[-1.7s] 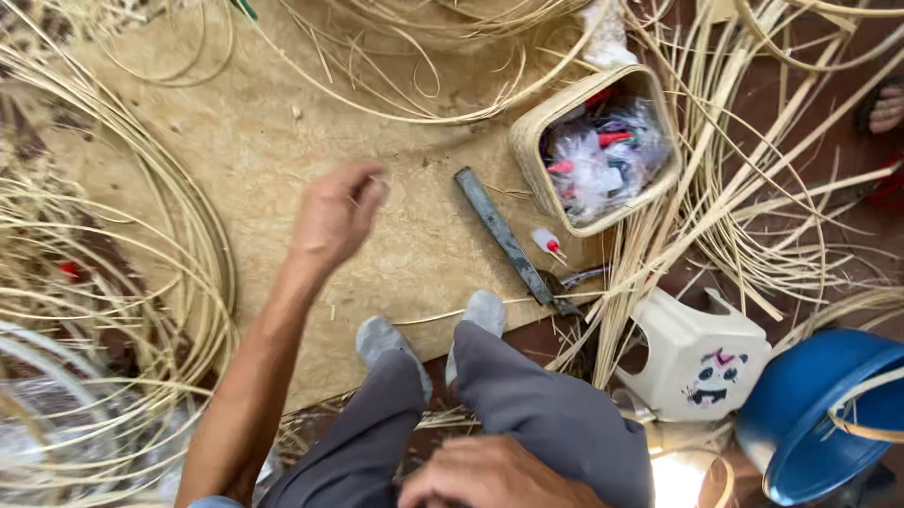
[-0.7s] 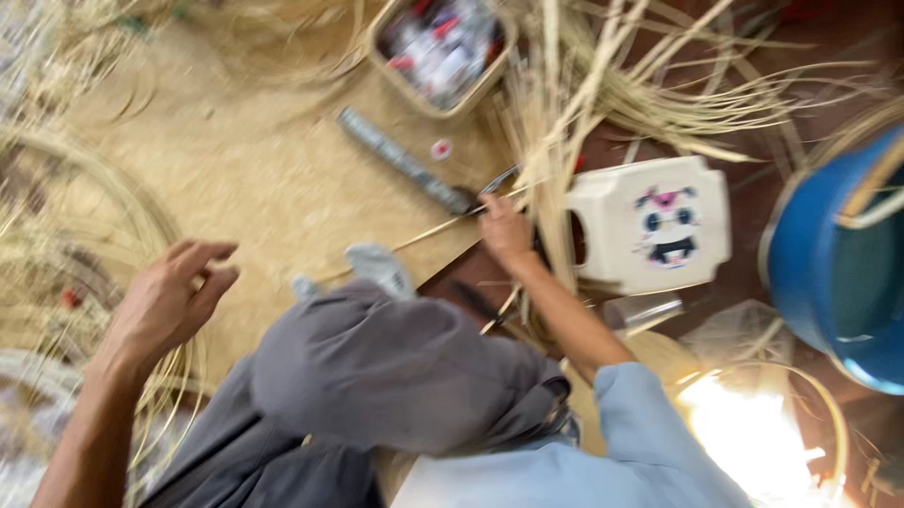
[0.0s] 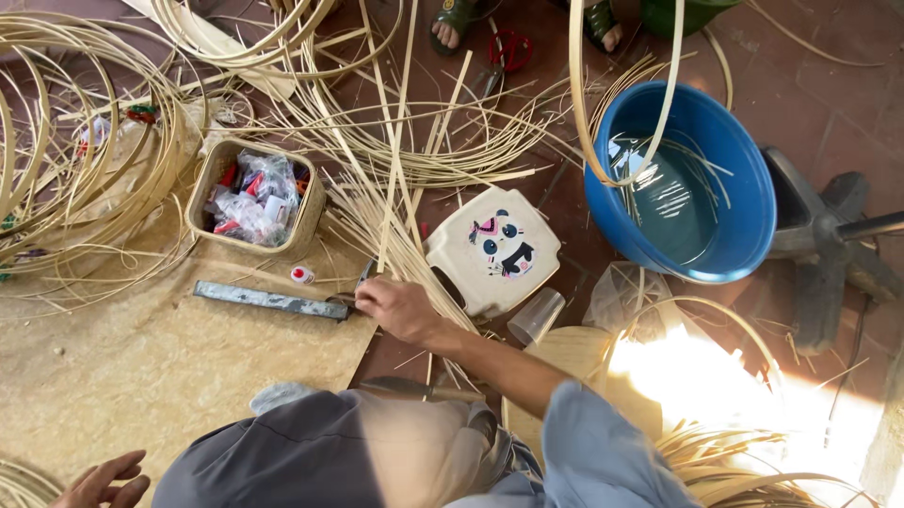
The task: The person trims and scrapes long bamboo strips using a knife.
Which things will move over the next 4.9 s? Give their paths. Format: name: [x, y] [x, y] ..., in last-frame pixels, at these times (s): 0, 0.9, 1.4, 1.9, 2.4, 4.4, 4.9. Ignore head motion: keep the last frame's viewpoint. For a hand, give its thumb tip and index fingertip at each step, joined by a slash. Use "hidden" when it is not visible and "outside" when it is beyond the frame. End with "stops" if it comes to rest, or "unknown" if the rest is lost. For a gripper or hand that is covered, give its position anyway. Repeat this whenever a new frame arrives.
short thin bamboo strip: [353, 296] [722, 218] [484, 261] hidden hidden hidden hidden
left hand: [154, 463]/[143, 439] [159, 458]/[151, 435] [162, 457]/[156, 431] [145, 484]/[137, 457] outside outside outside
right hand: [358, 303]/[361, 295] [652, 128]/[643, 131] [486, 266]/[487, 270] [462, 312]/[468, 293] [333, 373]/[310, 317] unknown

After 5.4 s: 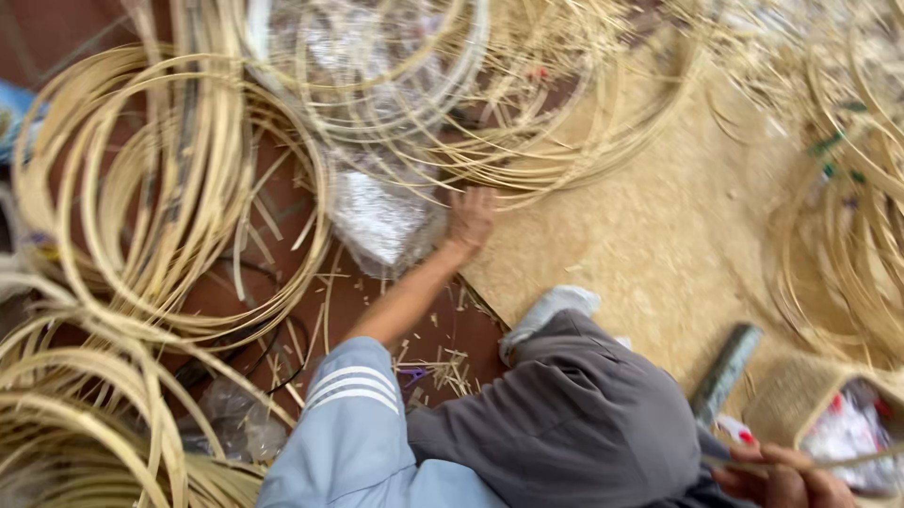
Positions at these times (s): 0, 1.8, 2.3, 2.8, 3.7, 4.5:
curved thin bamboo strip: [833, 463] [808, 471] [749, 467] [698, 462] outside [758, 211]
left hand: [489, 212]/[491, 191] [455, 191]/[458, 191] outside [162, 219]/[164, 228] [527, 212]/[540, 192] [514, 190]/[513, 189]
right hand: [788, 461]/[766, 445] [739, 465]/[731, 459] unknown

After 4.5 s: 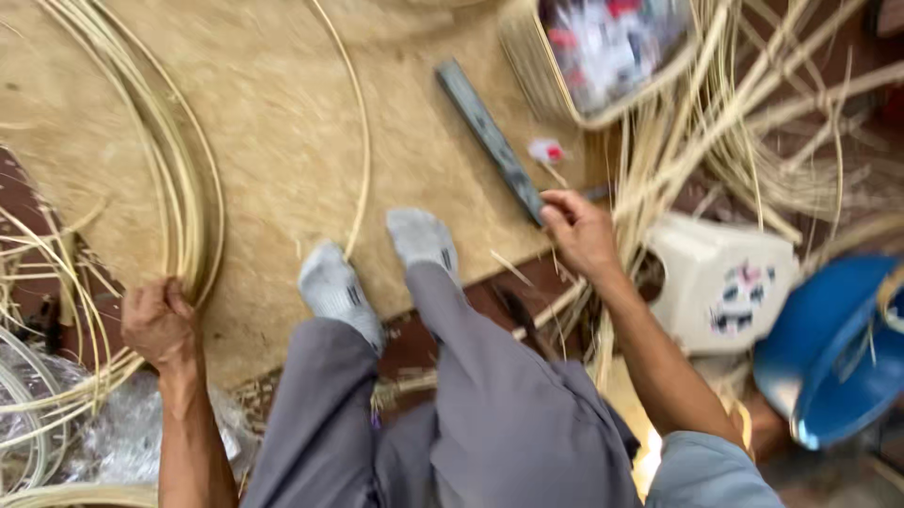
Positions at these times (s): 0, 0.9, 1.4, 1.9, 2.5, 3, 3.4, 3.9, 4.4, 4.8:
knife with dark blade and wooden handle: [525, 322] [512, 326] [432, 367] outside [16, 448] [187, 99] outside [159, 359] [194, 419] [215, 397]
long bamboo strip: hidden [151, 427] outside outside outside outside outside [84, 380] [114, 339] [134, 348]
left hand: [171, 284]/[170, 284] [54, 454]/[38, 439] outside outside [44, 505]/[48, 455] outside outside [87, 479]/[35, 455] [120, 451]/[86, 424] [135, 429]/[106, 399]
right hand: [540, 207]/[539, 192] [505, 318]/[513, 301] [423, 282]/[422, 301] outside [16, 374]/[15, 354] outside [23, 487]/outside [83, 331]/[90, 306] [135, 360]/[144, 348] [139, 346]/[156, 338]

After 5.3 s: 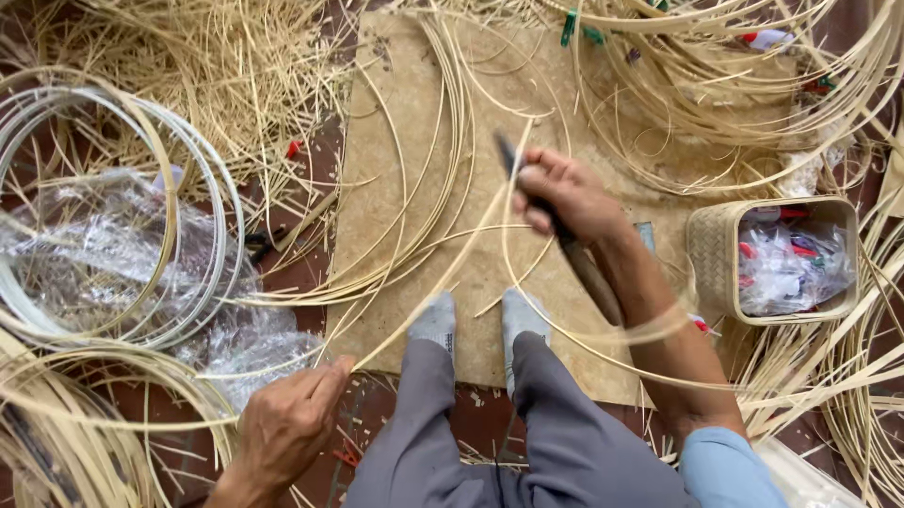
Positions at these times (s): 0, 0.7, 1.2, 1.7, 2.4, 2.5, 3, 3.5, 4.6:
knife with dark blade and wooden handle: [562, 233] [453, 266] [482, 301] [488, 321] [552, 262] [570, 245] [476, 324] [431, 329] [614, 192]
long bamboo strip: [417, 310] [324, 295] [224, 130] [427, 264] [448, 300] [459, 303] [426, 163] [532, 156] [370, 194]
left hand: [333, 397]/[340, 377] [241, 347]/[237, 345] [296, 249]/[311, 225] [385, 313]/[384, 290] [366, 374]/[371, 357] [345, 399]/[358, 378] [297, 297]/[318, 292] [346, 301]/[364, 295] [257, 332]/[283, 332]
right hand: [546, 163]/[541, 166] [412, 268]/[416, 264] [440, 260]/[422, 265] [425, 281]/[423, 279] [509, 214]/[504, 214] [542, 181]/[536, 183] [443, 286]/[421, 246] [378, 295]/[363, 272] [604, 122]/[595, 131]

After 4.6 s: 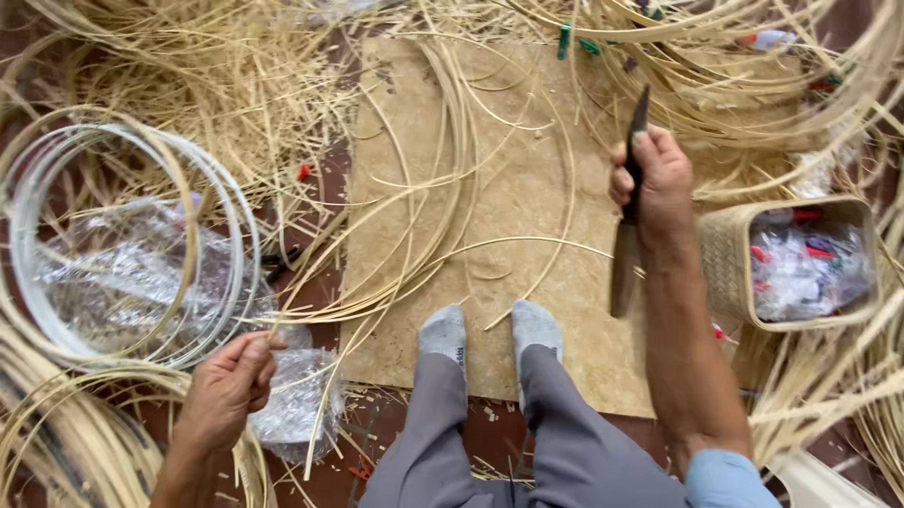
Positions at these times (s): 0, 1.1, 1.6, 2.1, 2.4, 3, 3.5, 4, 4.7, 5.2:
knife with dark blade and wooden handle: [629, 205] [488, 311] [472, 307] [502, 282] [561, 242] [451, 320] [506, 259] [480, 347] [517, 318] [577, 253]
long bamboo strip: [388, 205] [468, 196] [527, 173] [519, 187] [446, 205] [302, 205] [453, 270] [439, 255] [448, 283] [452, 322]
left hand: [279, 335]/[303, 336] [325, 332]/[335, 307] [357, 327]/[377, 313] [374, 275]/[389, 269] [312, 284]/[333, 284] [221, 214]/[238, 197] [367, 349]/[391, 303] [394, 312]/[393, 290] [386, 343]/[381, 317] [349, 402]/[364, 376]
right hand: [618, 135]/[609, 144] [453, 265]/[436, 226] [431, 264]/[424, 259] [464, 230]/[455, 221] [553, 176]/[545, 176] [425, 273]/[397, 241] [496, 207]/[471, 196] [430, 299]/[415, 279] [472, 269]/[468, 263] [544, 204]/[543, 210]

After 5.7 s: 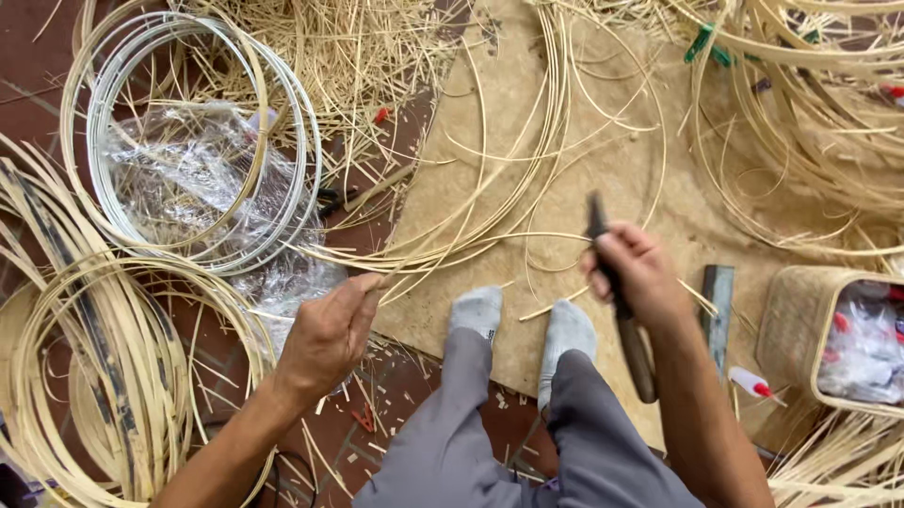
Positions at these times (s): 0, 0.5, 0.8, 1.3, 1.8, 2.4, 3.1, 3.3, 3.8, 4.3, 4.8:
knife with dark blade and wooden handle: [621, 299] [529, 320] [601, 274] [701, 231] [602, 251] [550, 300] [531, 294] [572, 274] [655, 270] [781, 200] [501, 317]
long bamboo strip: [480, 190] [637, 186] [593, 191] [177, 100] hidden hidden hidden hidden hidden hidden hidden
long bamboo strip: hidden hidden hidden hidden hidden [480, 140] [506, 219] [512, 229] [552, 254] [556, 306] [655, 110]
left hand: [372, 293]/[379, 275] [435, 284]/[453, 285] [402, 298]/[424, 301] [163, 184]/[184, 181] [454, 199]/[452, 191] [423, 233]/[429, 221] [431, 284]/[434, 259] [431, 286]/[435, 257] [396, 324]/[418, 296] [304, 350]/[306, 324] [418, 269]/[434, 261]
right hand: [605, 237]/[595, 239] [492, 274]/[476, 251] [592, 209]/[580, 206] [711, 156]/[702, 164] [595, 195]/[586, 196] [509, 249]/[487, 219] [502, 239]/[496, 237] [525, 230]/[521, 224] [616, 203]/[607, 205] [797, 114]/[780, 122] [455, 272]/[447, 238]

